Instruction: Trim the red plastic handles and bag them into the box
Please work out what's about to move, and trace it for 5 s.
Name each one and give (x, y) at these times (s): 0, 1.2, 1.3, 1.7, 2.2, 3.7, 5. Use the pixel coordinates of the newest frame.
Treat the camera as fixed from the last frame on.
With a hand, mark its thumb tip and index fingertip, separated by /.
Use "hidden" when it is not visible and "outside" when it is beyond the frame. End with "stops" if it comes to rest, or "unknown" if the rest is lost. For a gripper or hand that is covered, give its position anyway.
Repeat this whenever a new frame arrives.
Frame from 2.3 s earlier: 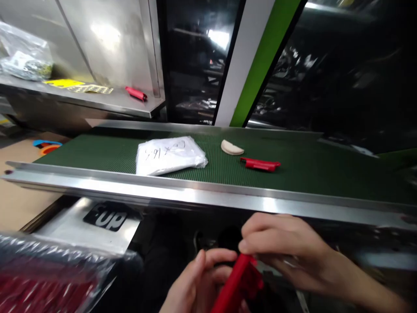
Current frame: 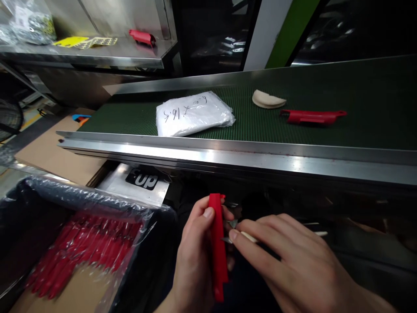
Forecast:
red plastic handle: (218, 246) (218, 252) (220, 252) (220, 251) (225, 254) (242, 261) hidden
craft knife with cream handle: (255, 242) (268, 217) (268, 217) (267, 215) (267, 219) (252, 194) (270, 206)
left hand: (212, 209)/(219, 203) (241, 235)/(225, 222) (243, 238)/(228, 224) (244, 243)/(236, 235) (229, 238)/(238, 222) (238, 257)/(257, 238) unknown
right hand: (262, 257)/(232, 243) (268, 230)/(241, 216) (268, 229)/(242, 215) (270, 222)/(243, 207) (271, 233)/(246, 220) (275, 216)/(256, 200) (285, 221)/(269, 205)

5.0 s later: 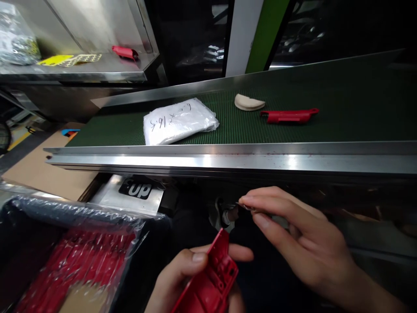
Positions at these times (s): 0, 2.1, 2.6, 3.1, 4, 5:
red plastic handle: hidden hidden hidden (152, 232) (193, 232) (219, 224)
craft knife with cream handle: (246, 207) (249, 134) hidden hidden (264, 135) (264, 135)
small clear plastic bag: hidden hidden hidden (183, 153) (214, 207) (227, 210)
right hand: (262, 220)/(243, 206) (256, 125)/(245, 126) (186, 125)/(188, 123) (173, 143)/(187, 157) (223, 200)/(231, 203) (233, 219)/(228, 220)

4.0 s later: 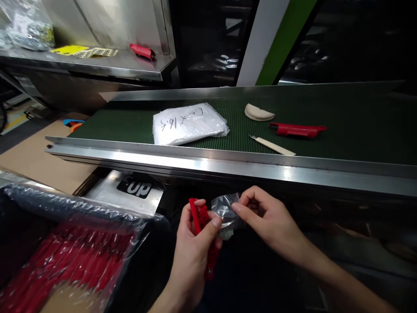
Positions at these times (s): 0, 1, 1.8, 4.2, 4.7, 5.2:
red plastic handle: (204, 235) (229, 229) (248, 224) hidden hidden hidden
red plastic handle: (298, 130) (298, 130) (298, 130) hidden (294, 126) (264, 157)
small clear plastic bag: (225, 211) (238, 216) (246, 223) hidden hidden hidden
left hand: (219, 213)/(205, 203) (226, 229)/(220, 201) (218, 214)/(217, 219) unknown
right hand: (234, 205)/(242, 209) (246, 225)/(241, 226) (276, 252)/(270, 244) unknown

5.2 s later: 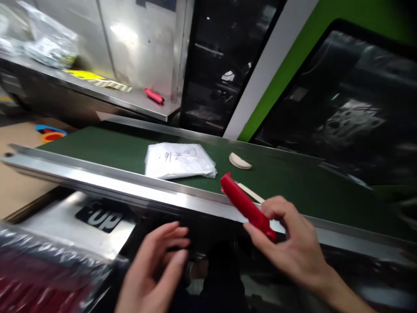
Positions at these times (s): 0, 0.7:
red plastic handle: (248, 207) (171, 263)
left hand: (186, 250)/(177, 224) (155, 257)/(162, 255)
right hand: (254, 222)/(266, 221) (201, 271)/(201, 250)

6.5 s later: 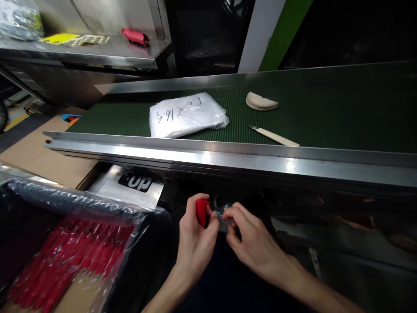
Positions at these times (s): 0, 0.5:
red plastic handle: (203, 213) (233, 208)
small clear plastic bag: (222, 219) (230, 210)
right hand: (234, 222)/(224, 221) (254, 219)/(249, 216)

